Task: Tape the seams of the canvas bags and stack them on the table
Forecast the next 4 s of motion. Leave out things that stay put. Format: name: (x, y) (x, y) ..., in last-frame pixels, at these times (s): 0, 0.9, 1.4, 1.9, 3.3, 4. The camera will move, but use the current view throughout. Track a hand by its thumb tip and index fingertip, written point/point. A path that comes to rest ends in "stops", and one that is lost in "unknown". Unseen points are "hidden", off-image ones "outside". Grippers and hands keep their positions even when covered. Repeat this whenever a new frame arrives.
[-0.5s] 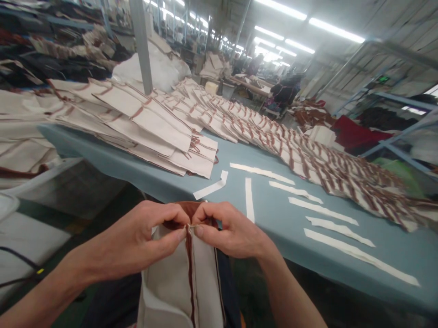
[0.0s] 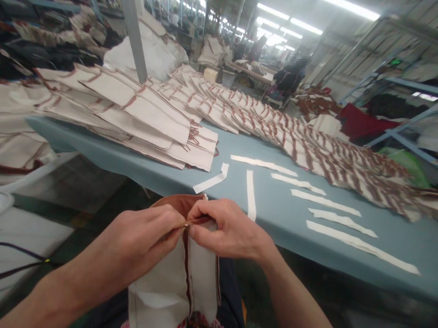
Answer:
cream canvas bag with brown trim: (175, 269) (166, 268) (169, 271) (189, 259) (182, 264) (182, 254)
left hand: (173, 227)/(177, 243) (172, 240)/(154, 263) (147, 243)/(136, 264) (169, 218)/(176, 213) (172, 243)/(183, 249) (176, 249)/(178, 262)
right hand: (190, 232)/(195, 233) (176, 244)/(181, 253) (185, 262)/(205, 241) (184, 252)/(207, 247) (176, 257)/(190, 251) (188, 243)/(187, 249)

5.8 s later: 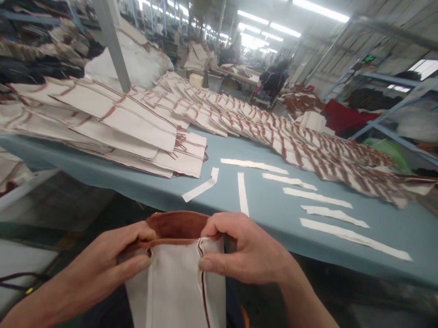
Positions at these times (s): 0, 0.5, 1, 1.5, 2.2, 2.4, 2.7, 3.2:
cream canvas bag with brown trim: (177, 273) (187, 261) (170, 275) (170, 279) (172, 286) (170, 287) (168, 288) (168, 293)
left hand: (150, 250)/(151, 255) (170, 253)/(167, 267) (169, 257)/(167, 279) (170, 260)/(164, 280) (172, 267)/(169, 283) (169, 266)/(168, 285) (169, 272)/(164, 294) (172, 275)/(141, 293)
right hand: (184, 269)/(208, 255) (180, 262)/(188, 254) (157, 288)/(182, 255) (157, 290)/(181, 258) (165, 278)/(184, 261) (161, 280)/(182, 261) (168, 278)/(178, 268) (164, 271)/(175, 268)

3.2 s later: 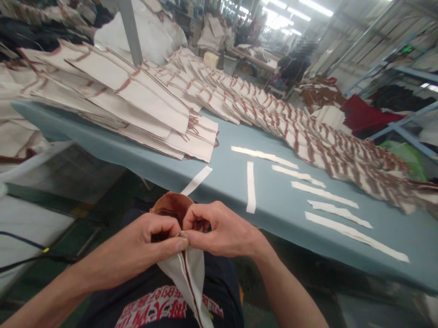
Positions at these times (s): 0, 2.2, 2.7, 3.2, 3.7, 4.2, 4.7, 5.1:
cream canvas bag with brown trim: (183, 258) (191, 233) (195, 234) (201, 236) (186, 245) (193, 247) (209, 245) (213, 240)
white tape strip: (251, 188) (251, 188) (248, 186) (243, 174) (210, 215) (225, 209) (230, 193) (231, 185)
right hand: (180, 239)/(190, 238) (222, 223)/(225, 233) (248, 167)/(253, 166) (242, 174)/(240, 179) (223, 222)/(218, 233) (221, 191)/(224, 198) (235, 167)/(234, 170) (229, 164)/(232, 165)

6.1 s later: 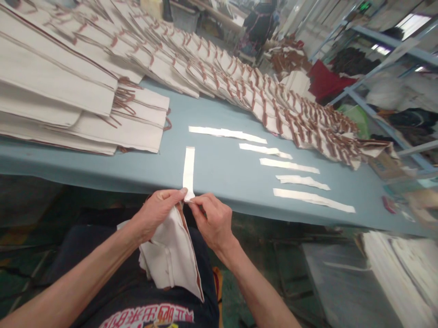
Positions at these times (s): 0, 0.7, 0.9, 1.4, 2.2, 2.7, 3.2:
cream canvas bag with brown trim: (169, 251) (169, 251) (170, 247) (161, 247) (161, 243) (166, 236) (167, 232)
white tape strip: (189, 175) (187, 173) (187, 171) (201, 165) (199, 155) (203, 142) hidden
left hand: (192, 191)/(181, 208) (187, 192)/(183, 201) (184, 188)/(178, 201) (160, 188)/(161, 198) (170, 195)/(180, 178) (166, 197)/(179, 181) (166, 196)/(177, 182)
right hand: (190, 201)/(188, 208) (181, 196)/(190, 204) (186, 192)/(192, 199) (215, 152)/(215, 161) (210, 138)/(214, 145) (231, 105)/(231, 105) unknown

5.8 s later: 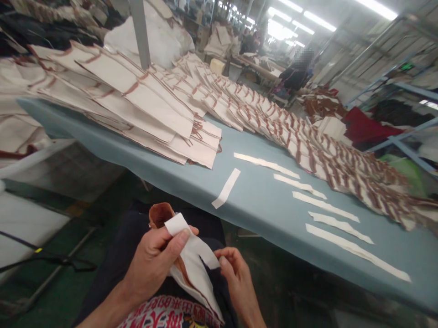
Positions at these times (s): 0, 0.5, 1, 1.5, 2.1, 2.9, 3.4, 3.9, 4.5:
cream canvas bag with brown trim: (185, 266) (180, 267) (173, 248) (172, 250) (169, 245) (180, 243) stops
white tape strip: (193, 239) (184, 239) (195, 252) (205, 231) (192, 247) (208, 234) (208, 234) (206, 234) (202, 232)
left hand: (190, 233)/(197, 236) (198, 245)/(193, 270) (165, 235)/(161, 269) (175, 263)/(172, 273) (186, 230)/(179, 248) (201, 220)/(181, 244) (201, 221)/(182, 243) stops
right hand: (223, 253)/(218, 258) (178, 247)/(177, 241) (203, 246)/(195, 256) (202, 226)/(201, 232) (193, 250)/(193, 263) (199, 231)/(200, 235) (195, 229)/(199, 236) (193, 229)/(198, 236) (190, 229)/(195, 229)

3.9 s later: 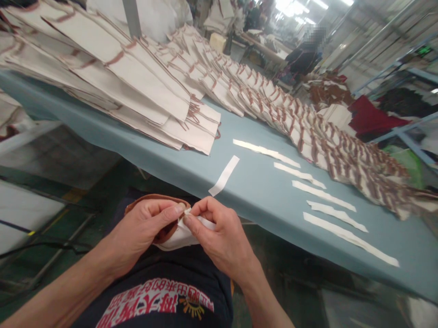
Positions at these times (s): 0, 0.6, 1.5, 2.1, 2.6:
cream canvas bag with brown trim: (170, 230) (170, 230) (180, 239) (170, 246) (177, 251)
white tape strip: (198, 220) (195, 219) (193, 236) (188, 251) (195, 251)
left hand: (190, 209)/(172, 230) (190, 208)/(170, 231) (186, 234)/(186, 229) (177, 232)/(177, 241) (187, 245)/(191, 243)
right hand: (184, 215)/(190, 223) (183, 216)/(188, 216) (171, 229)/(188, 223) (173, 233)/(186, 229) (182, 233)/(192, 230)

